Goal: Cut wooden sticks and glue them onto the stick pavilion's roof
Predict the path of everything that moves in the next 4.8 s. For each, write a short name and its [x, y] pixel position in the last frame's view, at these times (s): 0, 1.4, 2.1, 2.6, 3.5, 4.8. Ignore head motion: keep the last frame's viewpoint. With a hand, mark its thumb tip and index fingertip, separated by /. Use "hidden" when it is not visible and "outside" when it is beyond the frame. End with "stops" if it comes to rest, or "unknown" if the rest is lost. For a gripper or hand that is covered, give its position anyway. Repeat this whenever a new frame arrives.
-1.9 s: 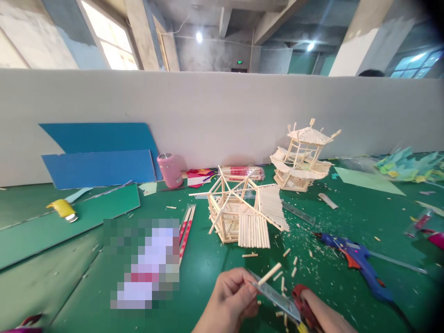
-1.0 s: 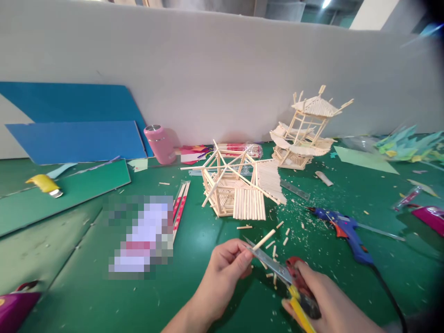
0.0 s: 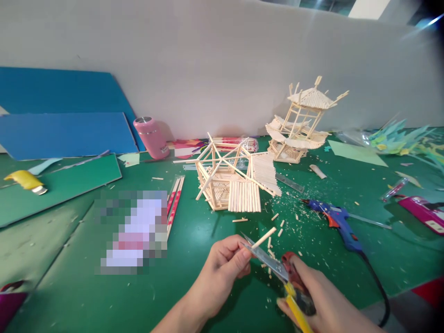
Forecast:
red and yellow handled scissors: [287, 279] [314, 252] [314, 252] [314, 252] [314, 252] [310, 247]
short wooden stick: [264, 238] [254, 247] [247, 243] [247, 243] [255, 241] [257, 250]
left hand: [252, 251]/[256, 263] [247, 252]/[248, 256] [237, 247]/[239, 257] [237, 247]/[241, 260] [236, 236]/[240, 243] [254, 240]/[259, 247]
right hand: [288, 299]/[287, 286] [260, 248]/[258, 252] [252, 246]/[255, 256] [250, 244]/[253, 257] [257, 240]/[250, 252] [326, 253]/[322, 250]

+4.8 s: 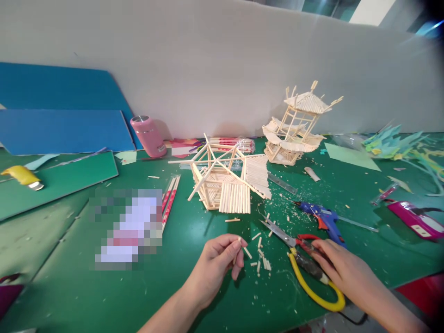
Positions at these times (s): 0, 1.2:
red and yellow handled scissors: [298, 248] [271, 271]
short wooden stick: [246, 250] [236, 241]
right hand: [313, 254]/[310, 251] [284, 313]/[271, 258]

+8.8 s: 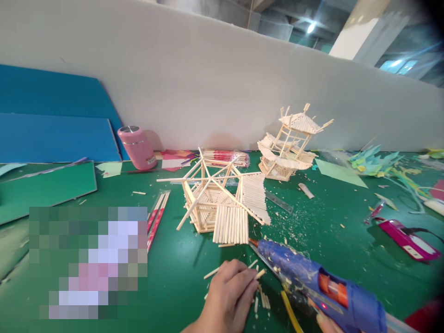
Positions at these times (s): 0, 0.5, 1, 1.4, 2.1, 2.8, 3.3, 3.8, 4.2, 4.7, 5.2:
blue hot glue gun: hidden hidden [331, 247] [322, 233] [317, 240] stops
short wooden stick: [259, 275] [260, 274] [259, 273] [256, 268] [251, 267] [256, 235] [251, 229] stops
left hand: [253, 282]/[263, 278] [252, 283]/[262, 279] [253, 284]/[263, 279] [253, 275]/[261, 279] [256, 264]/[260, 272] [252, 253]/[251, 250] [239, 241]/[241, 249] [234, 240]/[238, 256] stops

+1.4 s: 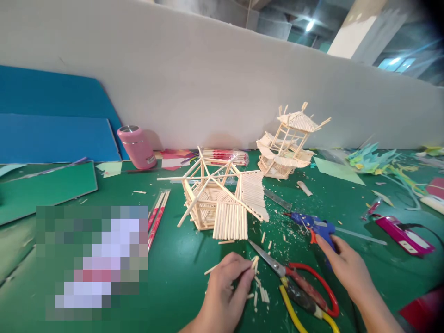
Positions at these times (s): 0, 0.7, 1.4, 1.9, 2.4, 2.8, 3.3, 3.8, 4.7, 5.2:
short wooden stick: [255, 264] [250, 261] [255, 231] [250, 226] stops
left hand: [252, 270]/[260, 273] [254, 259]/[259, 266] [251, 249]/[250, 245] [238, 237]/[240, 245] [233, 236]/[237, 251] stops
right hand: [318, 237]/[318, 239] [260, 278]/[261, 291] [257, 238]/[261, 260] [252, 230]/[258, 251] [250, 230]/[256, 249] [249, 231]/[256, 249] [250, 230]/[256, 248] [248, 229]/[254, 247] [252, 225]/[252, 238] [249, 220]/[246, 225]

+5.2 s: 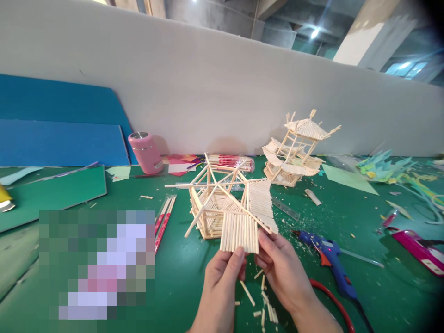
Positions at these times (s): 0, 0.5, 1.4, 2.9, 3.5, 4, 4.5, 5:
short wooden stick: hidden hidden hidden [244, 289] [275, 270] [269, 252] [262, 239] [261, 238]
left hand: [243, 248]/[247, 265] [242, 247]/[245, 264] [244, 247]/[248, 261] [233, 304]/[236, 314] [285, 287]/[281, 313] [279, 269]/[278, 281] [272, 251]/[271, 271] [270, 252]/[269, 275]
right hand: [258, 232]/[254, 236] [258, 231]/[255, 235] [259, 233]/[256, 238] [252, 295]/[248, 303] [273, 275]/[274, 293] [267, 252]/[272, 265] [262, 240]/[266, 252] [261, 239]/[261, 249]

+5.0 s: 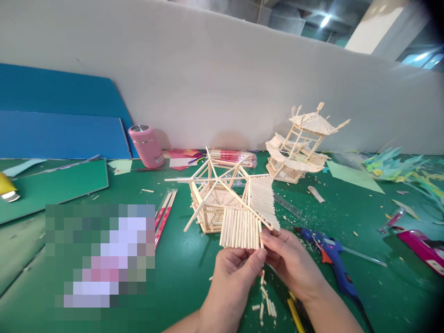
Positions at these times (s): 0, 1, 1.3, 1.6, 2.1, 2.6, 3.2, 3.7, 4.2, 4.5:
red and yellow handled scissors: [290, 296] [290, 296] [290, 296] [290, 296] [290, 296] [290, 296] [290, 296] [305, 299] [304, 318] outside
short wooden stick: [261, 235] [260, 234] [260, 234] [259, 235] [260, 235] [266, 250] [247, 326] [236, 313] [241, 301] [236, 299]
left hand: [270, 249]/[269, 272] [266, 250]/[264, 270] [266, 249]/[264, 270] [265, 249]/[263, 272] [268, 251]/[268, 264] [266, 262]/[270, 274] [255, 310]/[258, 327] [242, 296]/[246, 312] [245, 301]/[247, 311] [237, 302]/[242, 312]
right hand: [261, 235]/[261, 245] [260, 235]/[264, 247] [259, 237]/[263, 249] [260, 239]/[262, 249] [260, 238]/[264, 246] [265, 249]/[271, 262] [285, 327]/[284, 326] [329, 326]/[321, 297] outside/[302, 298] outside/[285, 314]

